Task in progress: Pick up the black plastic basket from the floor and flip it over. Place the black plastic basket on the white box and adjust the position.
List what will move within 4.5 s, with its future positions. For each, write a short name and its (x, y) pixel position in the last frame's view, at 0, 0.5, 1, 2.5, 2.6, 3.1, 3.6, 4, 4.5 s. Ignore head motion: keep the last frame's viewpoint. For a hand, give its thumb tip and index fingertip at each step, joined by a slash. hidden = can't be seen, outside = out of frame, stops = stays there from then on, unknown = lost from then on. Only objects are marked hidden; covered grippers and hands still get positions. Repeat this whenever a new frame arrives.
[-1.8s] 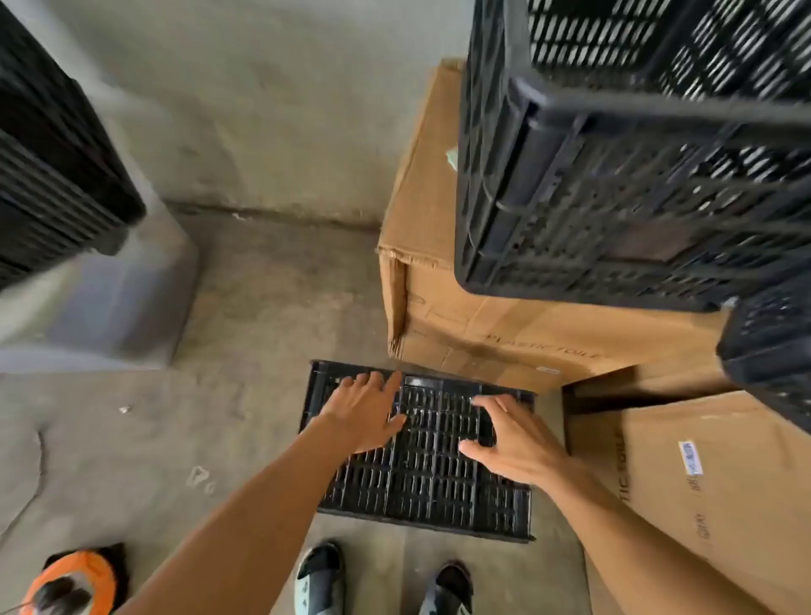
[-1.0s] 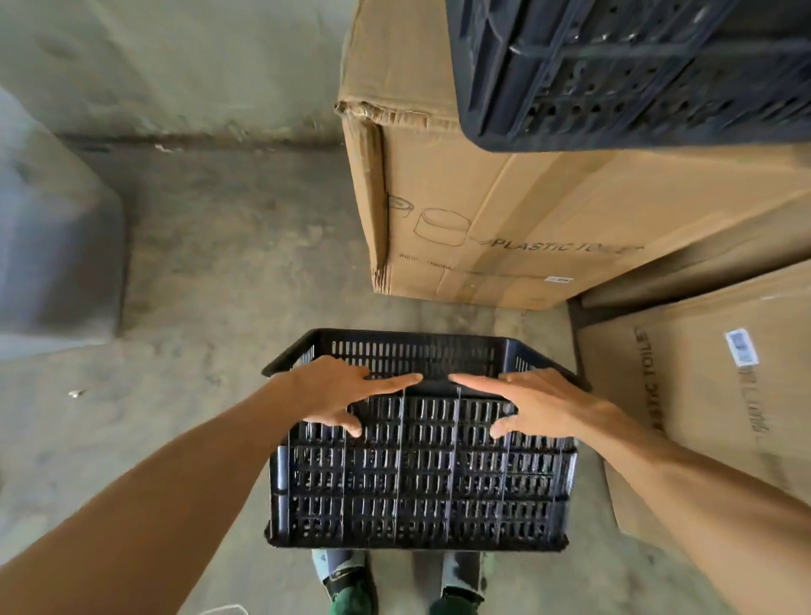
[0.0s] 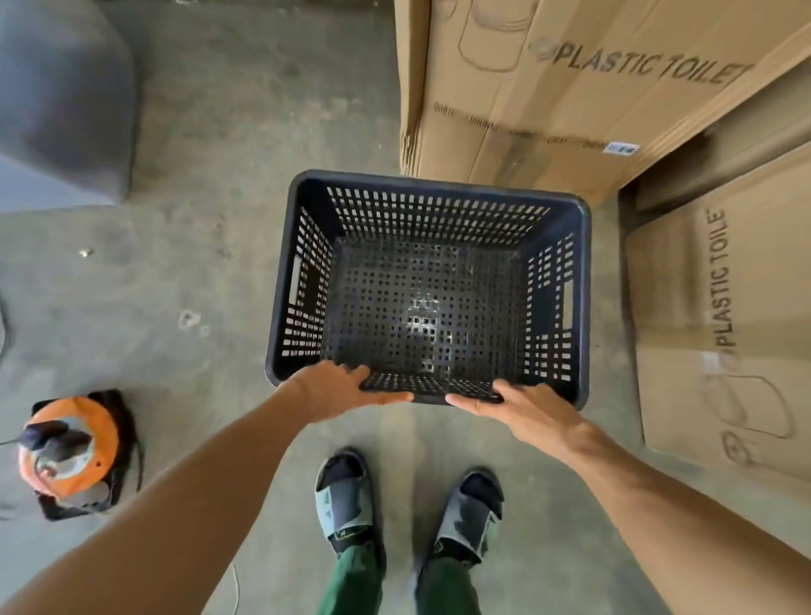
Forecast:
black plastic basket: (428, 294) (425, 301) (432, 305) (392, 264) stops
left hand: (357, 396)/(411, 394) (324, 289)/(295, 227) (295, 279)/(278, 232) unknown
right hand: (519, 401)/(447, 395) (561, 292)/(594, 254) (571, 295)/(599, 252) unknown

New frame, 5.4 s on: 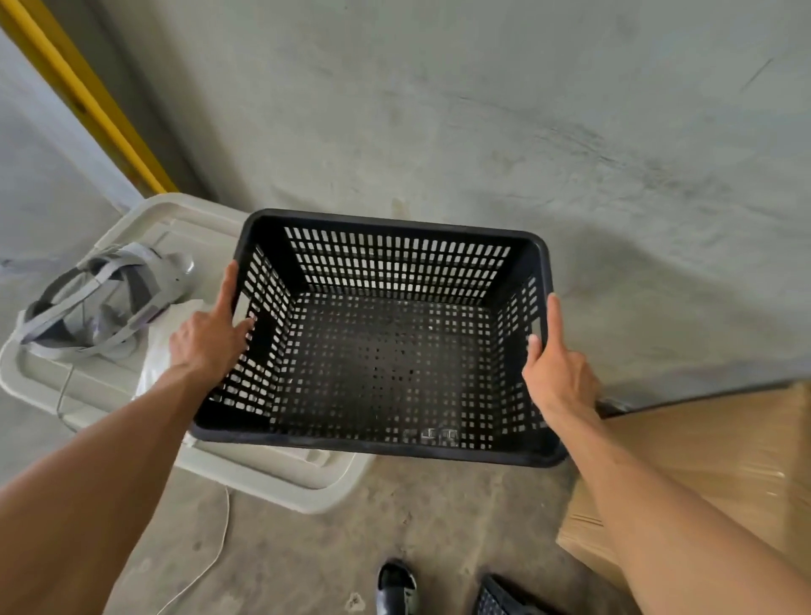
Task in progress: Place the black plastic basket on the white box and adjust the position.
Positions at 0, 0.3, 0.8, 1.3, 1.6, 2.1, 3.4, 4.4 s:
black plastic basket: (387, 340) (394, 365) (428, 517) outside outside outside outside outside
left hand: (251, 316)/(227, 260) (238, 347)/(216, 287) (213, 489)/(189, 413) outside outside outside outside outside
right hand: (535, 336)/(561, 296) (543, 359)/(568, 312) (641, 562)/(697, 507) outside outside outside outside outside

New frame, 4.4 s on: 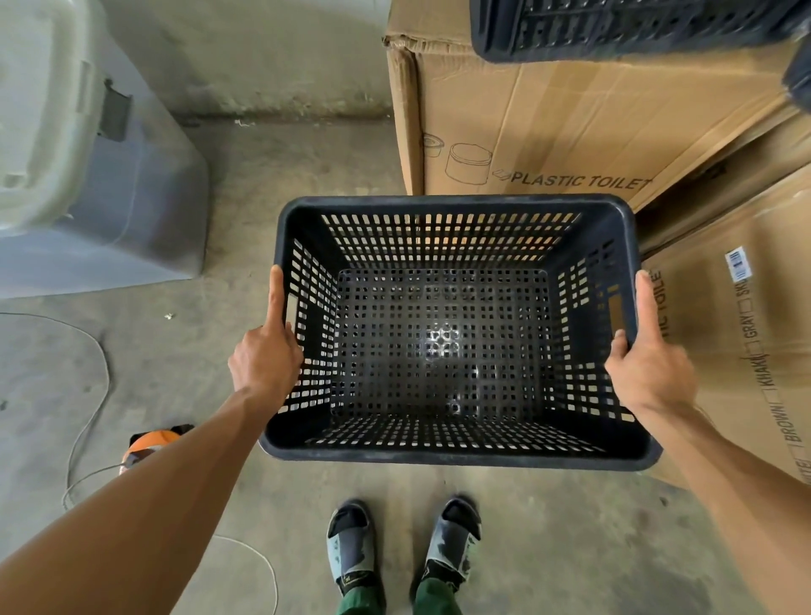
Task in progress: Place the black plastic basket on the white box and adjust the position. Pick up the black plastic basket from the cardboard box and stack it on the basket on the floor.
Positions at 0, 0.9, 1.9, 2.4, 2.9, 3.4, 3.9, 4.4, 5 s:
black plastic basket: (456, 332) (462, 343) (454, 342) (464, 260) stops
black plastic basket: (627, 28) (627, 28) (627, 28) (627, 28) (627, 28) (627, 28) (627, 28) outside outside
left hand: (287, 325)/(266, 267) (291, 342)/(275, 276) (301, 335)/(275, 277) (324, 313)/(285, 267) (339, 304)/(303, 255) (354, 289)/(321, 213) outside outside outside
right hand: (620, 334)/(652, 275) (634, 351)/(665, 288) (625, 337)/(660, 279) (617, 324)/(667, 283) (615, 330)/(659, 279) (653, 272)/(692, 216) unknown

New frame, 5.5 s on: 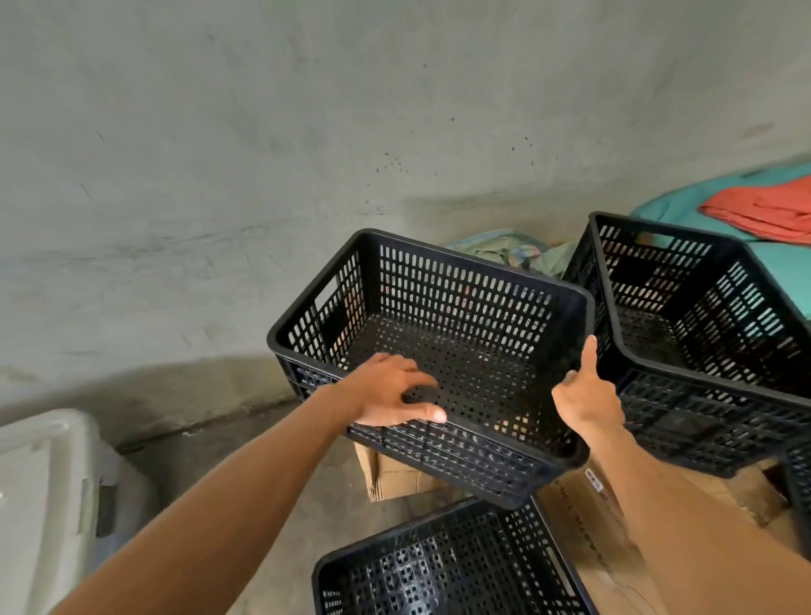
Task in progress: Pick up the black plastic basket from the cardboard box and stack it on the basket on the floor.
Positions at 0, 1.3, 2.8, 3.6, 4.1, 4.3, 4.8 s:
black plastic basket: (437, 361) (439, 378) (468, 570) (463, 591) (465, 581) (468, 578) (474, 577)
left hand: (440, 410)/(433, 385) (308, 334)/(305, 289) outside outside outside outside outside
right hand: (568, 382)/(599, 337) (596, 401)/(624, 362) (657, 575)/(661, 520) (654, 585)/(652, 529) (652, 575)/(650, 523) (650, 575)/(649, 523) (652, 566)/(647, 514)

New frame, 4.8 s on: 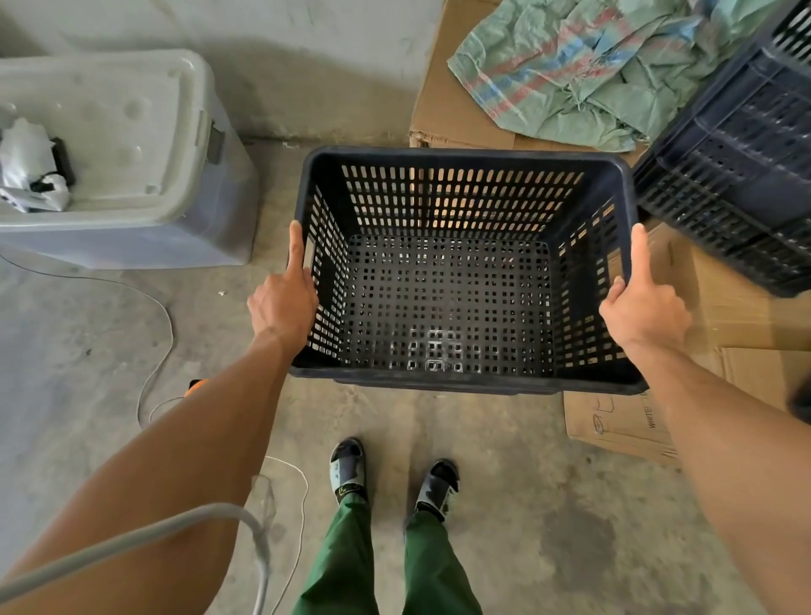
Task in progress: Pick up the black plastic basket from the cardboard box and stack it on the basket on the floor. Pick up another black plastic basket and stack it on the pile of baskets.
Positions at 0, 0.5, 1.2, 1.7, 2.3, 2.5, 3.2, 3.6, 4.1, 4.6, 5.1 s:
black plastic basket: (463, 273) (454, 273) (453, 287) stops
black plastic basket: (735, 158) (735, 158) (735, 158) (735, 158) (735, 158) (735, 158) (735, 158) (735, 158) outside outside outside
left hand: (303, 268)/(288, 223) (301, 261)/(285, 217) (324, 178)/(276, 123) (331, 198)/(280, 147) (337, 249)/(303, 188) (352, 226)/(320, 164) (758, 36)/outside outside (800, 68)/outside (777, 109)/(773, 1) outside/(796, 77)
right hand: (622, 279)/(650, 226) (615, 287)/(647, 236) (631, 210)/(691, 161) (655, 205)/(711, 166) (592, 281)/(642, 234) (608, 256)/(652, 215) outside outside outside outside outside

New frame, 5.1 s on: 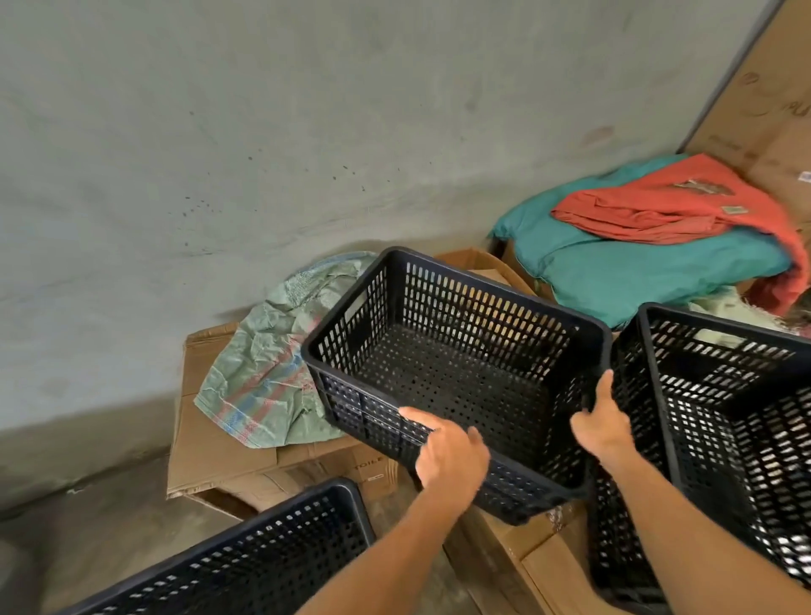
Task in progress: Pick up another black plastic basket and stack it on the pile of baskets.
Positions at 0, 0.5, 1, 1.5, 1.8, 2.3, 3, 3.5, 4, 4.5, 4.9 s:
black plastic basket: (456, 380) (473, 379) (468, 373) (467, 376) (469, 374) (446, 329) (232, 612) outside outside outside outside
left hand: (464, 427)/(398, 407) (374, 324)/(354, 277) (355, 330)/(348, 292) (351, 329)/(346, 293) (342, 331)/(337, 294) (239, 287)/(222, 229) outside outside outside outside outside
right hand: (581, 418)/(616, 371) (586, 414)/(621, 367) (597, 374)/(619, 344) (596, 379)/(619, 347) (601, 383)/(628, 346) (643, 346)/(688, 281) (426, 569)/(438, 468) (368, 587)/(358, 489) (373, 597)/(353, 506) (384, 594)/(362, 501) (383, 565)/(362, 484)

